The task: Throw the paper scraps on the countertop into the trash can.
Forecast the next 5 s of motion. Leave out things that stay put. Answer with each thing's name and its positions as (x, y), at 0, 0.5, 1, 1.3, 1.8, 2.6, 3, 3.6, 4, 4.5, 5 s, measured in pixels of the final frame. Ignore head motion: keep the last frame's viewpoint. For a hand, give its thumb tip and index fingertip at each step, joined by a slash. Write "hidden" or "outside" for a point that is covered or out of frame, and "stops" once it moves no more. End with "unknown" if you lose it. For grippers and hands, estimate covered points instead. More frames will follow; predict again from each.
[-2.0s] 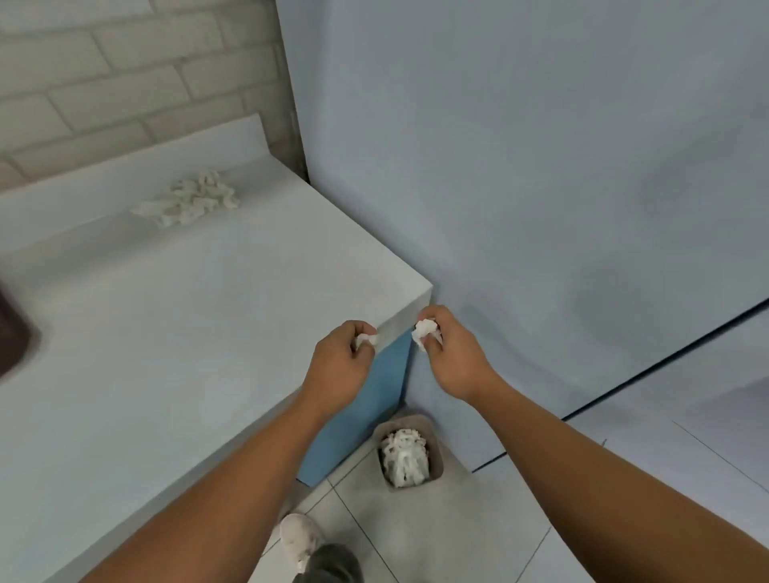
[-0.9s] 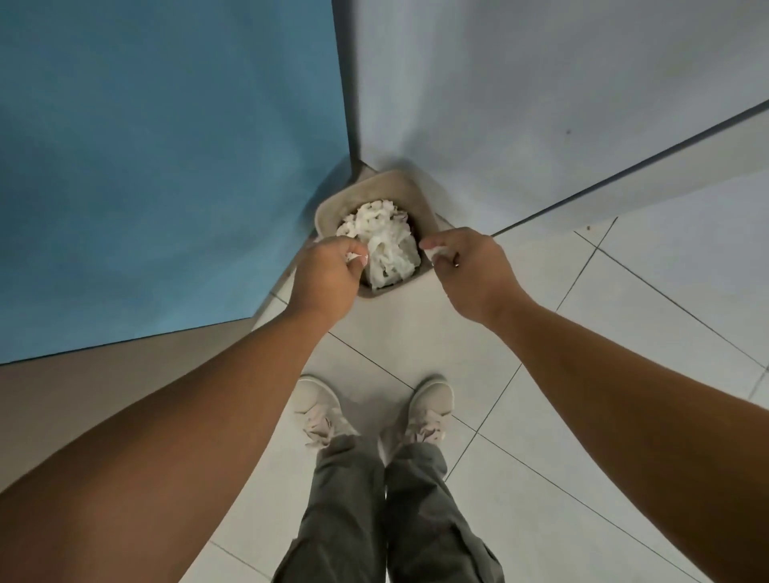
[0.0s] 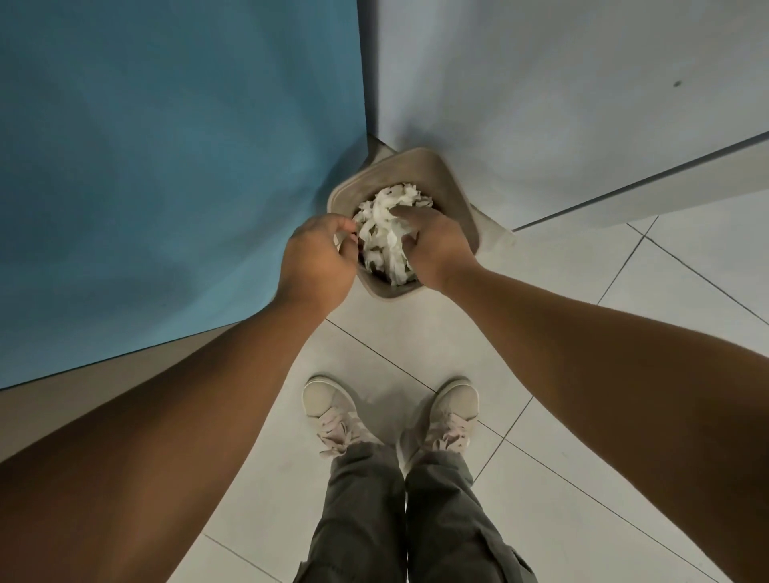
left hand: (350, 236)/(354, 228) (360, 227)/(354, 190) unknown
right hand: (407, 234)/(394, 208) (441, 254)/(444, 191) unknown

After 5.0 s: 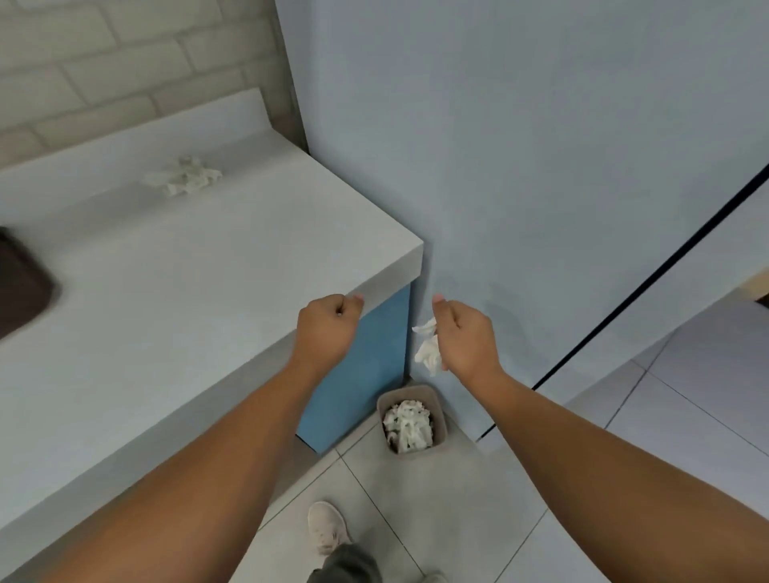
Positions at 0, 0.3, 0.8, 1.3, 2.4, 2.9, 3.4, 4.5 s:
crumpled white paper scraps: (428, 346) (453, 395) (450, 415) hidden hidden hidden hidden hidden
left hand: (357, 294)/(338, 326) (389, 368)/(375, 388) (395, 421)/(400, 408) (392, 427)/(395, 413) (396, 407)/(398, 390) (393, 347)/(391, 320) (238, 268)/(225, 237) (159, 202)/(159, 189)
right hand: (438, 299)/(446, 335) (452, 367)/(463, 387) (439, 411)/(449, 420) (437, 417)/(436, 426) (426, 411)/(432, 393) (424, 366)/(428, 336) (288, 254)/(291, 219) (202, 195)/(206, 171)

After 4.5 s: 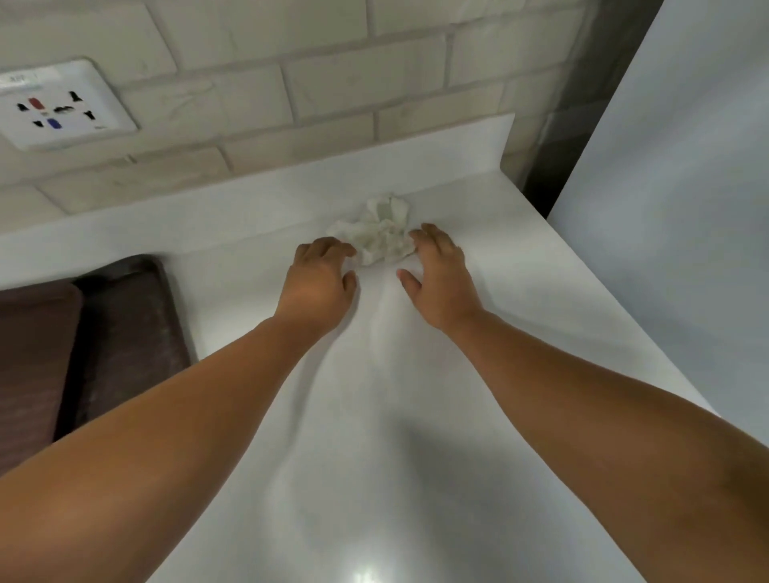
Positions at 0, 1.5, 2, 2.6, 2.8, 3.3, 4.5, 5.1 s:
crumpled white tissue piece: (351, 238) (344, 315) (338, 314) (460, 390) (558, 462) outside (535, 576) hidden
crumpled white paper piece: (395, 245) hidden hidden hidden hidden hidden outside outside
left hand: (346, 275)/(349, 252) (355, 273)/(339, 290) (333, 313)/(321, 322) (522, 387)/(454, 438) (588, 445)/(547, 497) outside outside/(543, 569) outside/(521, 577)
right hand: (402, 272)/(416, 236) (461, 296)/(476, 320) (442, 311)/(459, 336) (562, 363)/(609, 438) (695, 462)/outside outside outside outside

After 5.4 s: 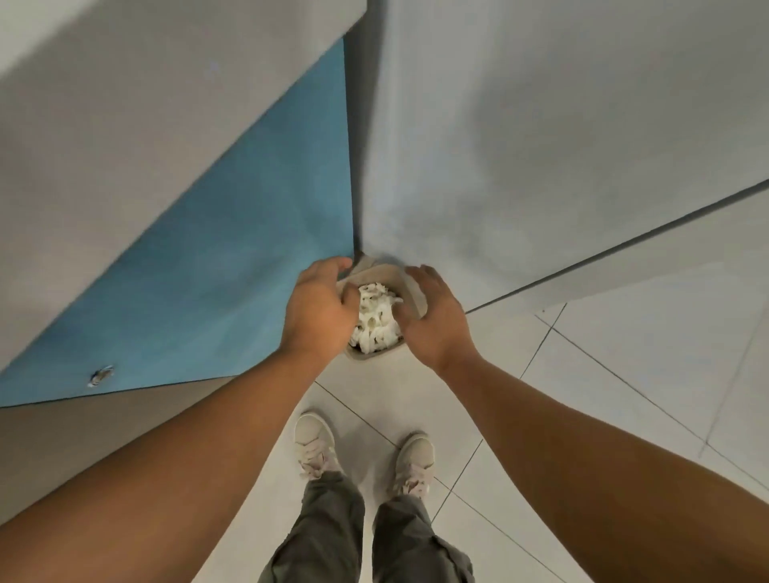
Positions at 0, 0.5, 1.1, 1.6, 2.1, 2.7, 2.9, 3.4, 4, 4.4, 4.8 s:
twisted white paper strip: outside outside outside outside outside hidden outside (241, 230) (355, 309) (370, 303) hidden

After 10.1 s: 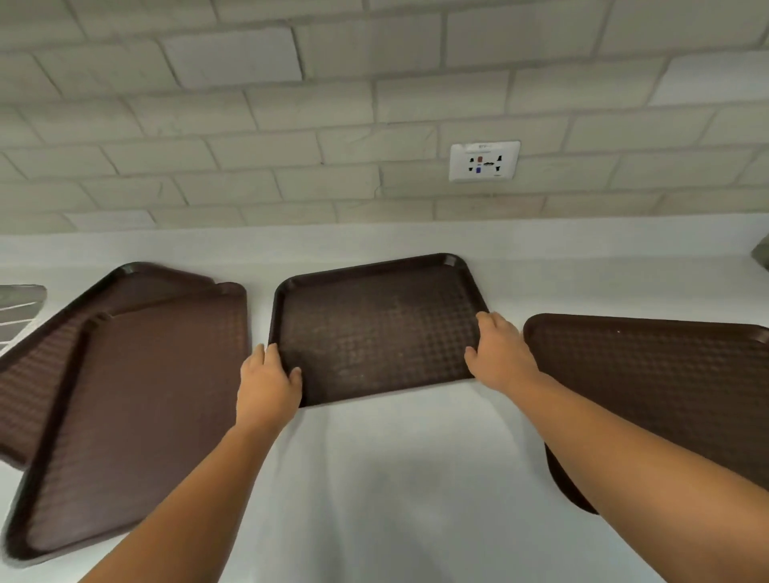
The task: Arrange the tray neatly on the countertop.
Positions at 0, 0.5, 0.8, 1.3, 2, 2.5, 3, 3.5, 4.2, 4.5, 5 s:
dark brown plastic tray: (376, 328) (383, 336) (383, 334) (430, 339) (610, 398) (617, 403) (628, 381) stops
reddish-brown plastic tray: (142, 403) (142, 403) (142, 403) (142, 403) (142, 403) (142, 403) (142, 403) (142, 403) (171, 396) (178, 401) (243, 389)
left hand: (296, 368)/(278, 356) (278, 355)/(274, 340) (266, 346)/(270, 334) (317, 346)/(320, 329) (532, 397)/(531, 384) (548, 407)/(543, 399) (547, 401)/(522, 370) (406, 410)/(382, 379) (52, 451)/(40, 434) (34, 441)/(34, 428) (124, 382)/(119, 378)
right hand: (468, 345)/(480, 314) (478, 344)/(487, 318) (494, 344)/(497, 330) (586, 352)/(590, 349) outside outside outside (514, 402)/(519, 366) (220, 421)/(236, 405) (244, 412)/(248, 414) (305, 397)/(311, 387)

